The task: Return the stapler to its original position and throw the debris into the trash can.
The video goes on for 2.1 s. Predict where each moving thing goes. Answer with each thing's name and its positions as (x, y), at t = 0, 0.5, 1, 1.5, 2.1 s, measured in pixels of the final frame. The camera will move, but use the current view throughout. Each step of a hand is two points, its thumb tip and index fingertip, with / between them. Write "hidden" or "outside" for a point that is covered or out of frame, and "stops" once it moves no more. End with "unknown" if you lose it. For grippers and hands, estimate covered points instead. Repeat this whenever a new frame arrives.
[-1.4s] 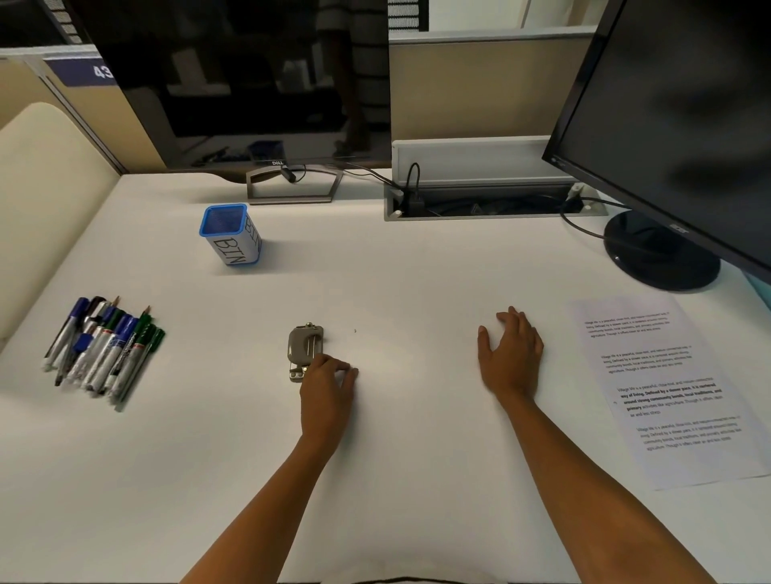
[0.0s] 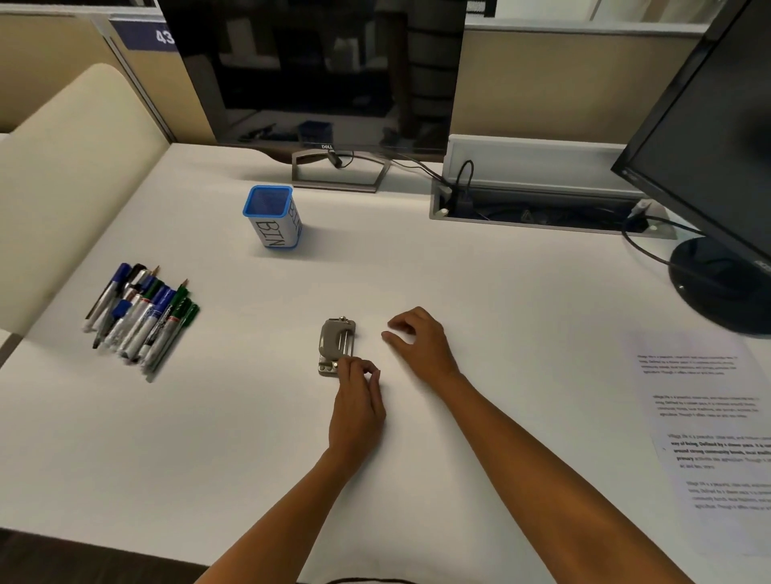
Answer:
left hand: (370, 374)/(372, 374) (379, 372)/(383, 371) (280, 228)/(281, 226) (263, 205)/(256, 208) (309, 280)/(293, 261)
right hand: (387, 334)/(392, 327) (394, 324)/(391, 327) (388, 291)/(389, 289) (385, 290)/(388, 284) (366, 267)/(366, 263)

